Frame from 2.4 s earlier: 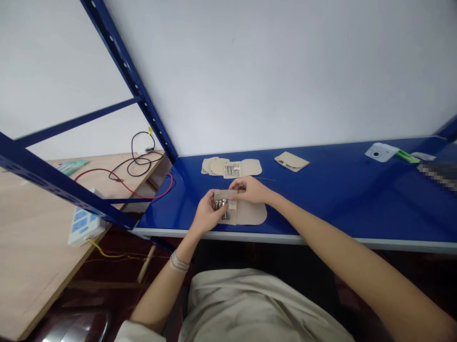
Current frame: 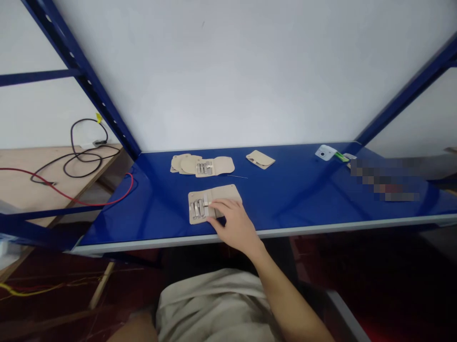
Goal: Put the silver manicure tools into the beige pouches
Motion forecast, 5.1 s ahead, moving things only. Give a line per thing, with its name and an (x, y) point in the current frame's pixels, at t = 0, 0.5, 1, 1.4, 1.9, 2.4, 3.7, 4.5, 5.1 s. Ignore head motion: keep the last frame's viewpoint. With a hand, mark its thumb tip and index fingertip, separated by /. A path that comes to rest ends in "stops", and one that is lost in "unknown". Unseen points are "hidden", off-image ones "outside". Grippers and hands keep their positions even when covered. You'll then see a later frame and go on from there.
thin silver manicure pick: (239, 177) (239, 177) (239, 177) (239, 177) (231, 176) (231, 175) (205, 195) (205, 200) (205, 201)
right hand: (210, 217)/(208, 207) (211, 217)/(208, 206) (209, 218)/(209, 207) (211, 215)/(210, 201) (231, 176)/(230, 175) (232, 173)/(228, 173) (207, 189)/(209, 186) (206, 199)/(206, 191) (205, 198)/(206, 192)

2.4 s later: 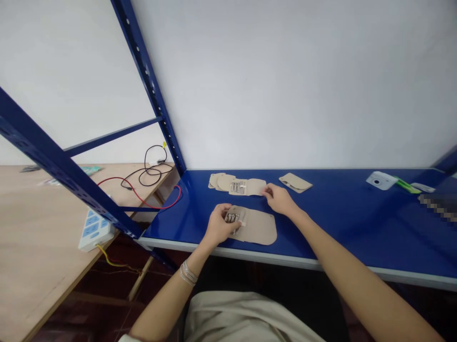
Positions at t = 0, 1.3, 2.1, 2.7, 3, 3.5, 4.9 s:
beige manicure pouch: (250, 225) (248, 222) (247, 222) (247, 222) (246, 223) (246, 224) (250, 234)
thin silver manicure pick: (264, 195) (240, 210) (239, 215) (239, 216) (239, 218) (239, 220) hidden
right hand: (265, 193)/(262, 193) (243, 206)/(243, 203) (241, 214)/(240, 207) (240, 213)/(240, 208) (240, 213)/(240, 210) (239, 214)/(239, 211) (261, 224)/(262, 217)

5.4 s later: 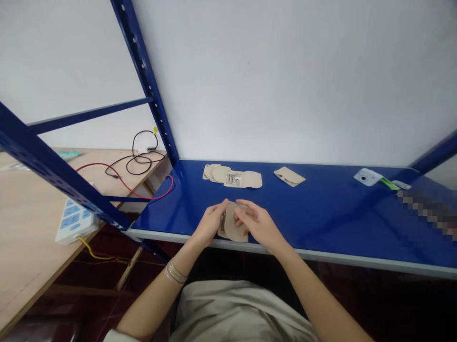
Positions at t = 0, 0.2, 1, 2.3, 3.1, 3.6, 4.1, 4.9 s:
beige manicure pouch: (233, 222) (235, 224) (233, 219) (236, 215) (235, 205) (237, 202) (234, 208) (234, 207)
left hand: (229, 201)/(235, 211) (235, 207)/(236, 215) (230, 201)/(227, 207) (234, 204)/(235, 205) (227, 205)/(231, 195) (233, 208)/(231, 194) (228, 201)/(231, 201) (231, 207)/(228, 199)
right hand: (235, 209)/(235, 202) (238, 208)/(236, 203) (229, 202)/(228, 203) (234, 198)/(228, 196) (234, 193)/(233, 190) (236, 191)/(234, 188) (236, 201)/(237, 193) (238, 195)/(236, 194)

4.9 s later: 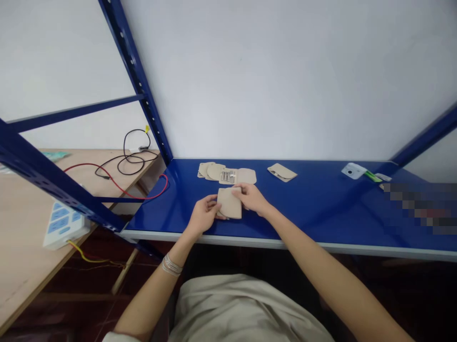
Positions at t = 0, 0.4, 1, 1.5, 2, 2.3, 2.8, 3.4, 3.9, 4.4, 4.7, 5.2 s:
beige manicure pouch: (229, 203) (234, 207) (231, 208) (240, 205) (240, 209) (246, 209) (223, 177) (231, 171) stops
beige manicure pouch: (237, 176) (237, 176) (237, 176) (237, 176) (237, 176) (237, 176) (246, 176) (249, 206) stops
left hand: (226, 203)/(223, 196) (224, 206)/(225, 200) (225, 205)/(226, 203) (226, 208)/(224, 205) (228, 203)/(230, 204) (246, 209)/(238, 199) (216, 177)/(213, 175) (226, 171)/(222, 163) (230, 200)/(228, 189) (233, 213)/(231, 195) (234, 214)/(232, 200) (233, 214)/(229, 198)
right hand: (233, 191)/(231, 191) (237, 196)/(234, 192) (229, 201)/(228, 198) (256, 195)/(255, 195) (260, 209)/(255, 193) (260, 208)/(254, 194) (238, 190)/(235, 180) (256, 232)/(253, 213) (253, 209)/(249, 206) (236, 191)/(233, 188) (241, 197)/(238, 195) (237, 196)/(234, 196)

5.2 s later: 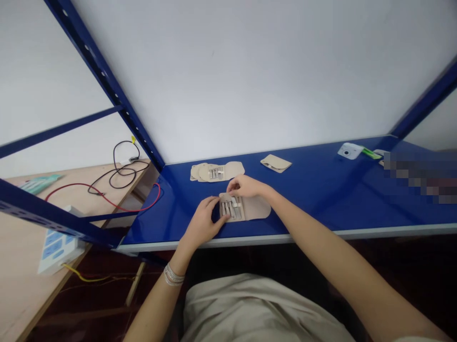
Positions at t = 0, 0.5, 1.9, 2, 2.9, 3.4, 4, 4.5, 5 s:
thin silver manicure pick: (239, 204) (238, 202) (238, 200) (238, 200) (237, 197) (235, 194) (270, 179) stops
right hand: (230, 195)/(228, 195) (232, 193)/(229, 193) (236, 198)/(235, 192) (235, 196)/(236, 191) (235, 192)/(235, 189) (233, 192)/(232, 188) (262, 171)/(263, 168) (265, 171)/(268, 169) (246, 180)/(247, 177)

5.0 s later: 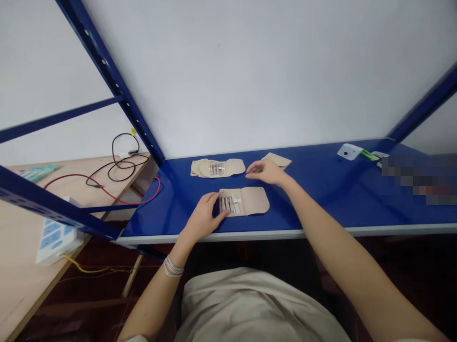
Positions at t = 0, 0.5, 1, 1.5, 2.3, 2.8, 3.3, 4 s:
flat silver nail file: hidden (236, 205) (236, 204) (236, 204) (235, 201) (234, 200) (235, 199) (234, 193)
left hand: (227, 211)/(222, 193) (227, 211)/(223, 194) (227, 211)/(223, 193) (228, 212)/(222, 194) (236, 221)/(239, 212) (236, 220)/(239, 210) (236, 220)/(239, 210) (235, 220)/(239, 206)
right hand: (247, 177)/(248, 174) (233, 197)/(231, 193) (234, 199)/(230, 193) (235, 198)/(232, 193) (234, 196)/(232, 195) (236, 193)/(232, 194) (234, 192)/(232, 194) (234, 187)/(232, 184)

